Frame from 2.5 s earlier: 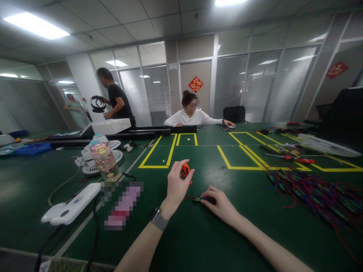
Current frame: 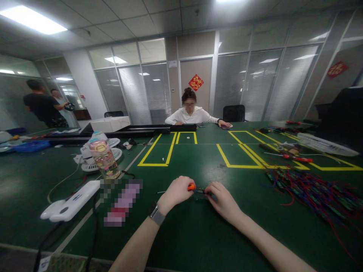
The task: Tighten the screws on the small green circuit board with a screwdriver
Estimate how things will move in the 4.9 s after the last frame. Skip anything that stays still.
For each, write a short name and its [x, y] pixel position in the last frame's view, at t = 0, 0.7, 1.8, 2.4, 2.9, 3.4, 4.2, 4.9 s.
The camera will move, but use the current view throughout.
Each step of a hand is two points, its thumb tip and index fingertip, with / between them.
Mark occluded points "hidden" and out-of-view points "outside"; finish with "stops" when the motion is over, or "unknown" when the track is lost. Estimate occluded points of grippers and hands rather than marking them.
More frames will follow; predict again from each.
orange and black screwdriver: [190, 187] [188, 185] [189, 186] [190, 187] [192, 191] [202, 203] stops
small green circuit board with wires: [203, 193] [201, 194] [199, 193] [220, 176] [238, 156] [240, 149] [239, 145] [239, 149]
left hand: [191, 191]/[194, 190] [190, 190]/[193, 188] [191, 190]/[193, 189] [193, 193]/[194, 191] [196, 197]/[198, 194] [211, 214]/[214, 208] [213, 215]/[215, 208] [219, 215]/[216, 208]
right hand: [209, 194]/[206, 196] [206, 196]/[199, 190] [199, 199]/[196, 201] [219, 178]/[217, 180] [237, 155]/[236, 157] [241, 150]/[241, 150] [240, 150]/[240, 150] [248, 145]/[249, 149]

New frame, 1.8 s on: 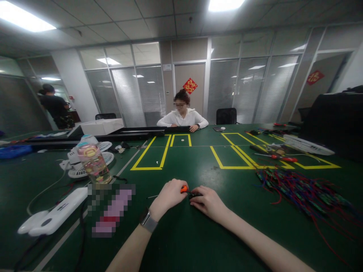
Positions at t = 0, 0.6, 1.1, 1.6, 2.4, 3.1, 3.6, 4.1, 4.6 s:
orange and black screwdriver: [183, 189] [184, 190] [186, 195] [195, 206] [196, 207] [197, 205] [198, 209] [199, 210] [190, 193]
small green circuit board with wires: [193, 196] [213, 177] [230, 158] [233, 151] [232, 147] [232, 152] stops
small green circuit board with wires: hidden hidden hidden hidden hidden hidden hidden [273, 150] [210, 181]
left hand: [185, 193]/[187, 192] [187, 196]/[188, 194] [190, 200]/[192, 197] [204, 216]/[207, 210] [206, 217]/[209, 210] [212, 217]/[209, 211] [211, 220]/[208, 215] [212, 221]/[210, 215] [203, 193]/[202, 198]
right hand: [193, 202]/[190, 204] [212, 180]/[211, 182] [230, 156]/[229, 158] [233, 151]/[233, 151] [232, 151]/[233, 152] [240, 147]/[240, 151] unknown

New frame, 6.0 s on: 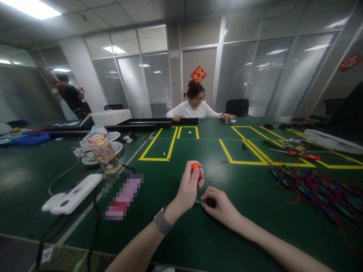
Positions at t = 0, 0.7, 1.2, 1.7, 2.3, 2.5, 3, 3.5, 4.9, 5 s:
orange and black screwdriver: [196, 170] [196, 171] [198, 171] [202, 179] [199, 179] [199, 179] [202, 183] [205, 182] [202, 182] [202, 181]
left hand: [199, 167]/[202, 169] [199, 168]/[204, 170] [200, 168]/[205, 171] [205, 173]/[211, 173] [198, 167]/[208, 166] [198, 167]/[207, 166] [209, 177]/[212, 171] [205, 174]/[215, 168] [210, 177]/[210, 176] [208, 176]/[211, 172]

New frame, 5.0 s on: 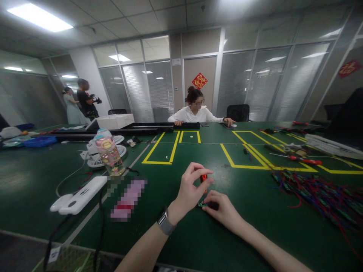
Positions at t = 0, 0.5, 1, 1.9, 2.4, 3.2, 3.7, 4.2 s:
left hand: [210, 178]/[213, 174] [211, 180]/[213, 174] [210, 178]/[212, 175] [209, 176]/[212, 175] [208, 176]/[210, 173] [201, 173]/[209, 167] [203, 175]/[209, 168] [206, 176]/[209, 169]

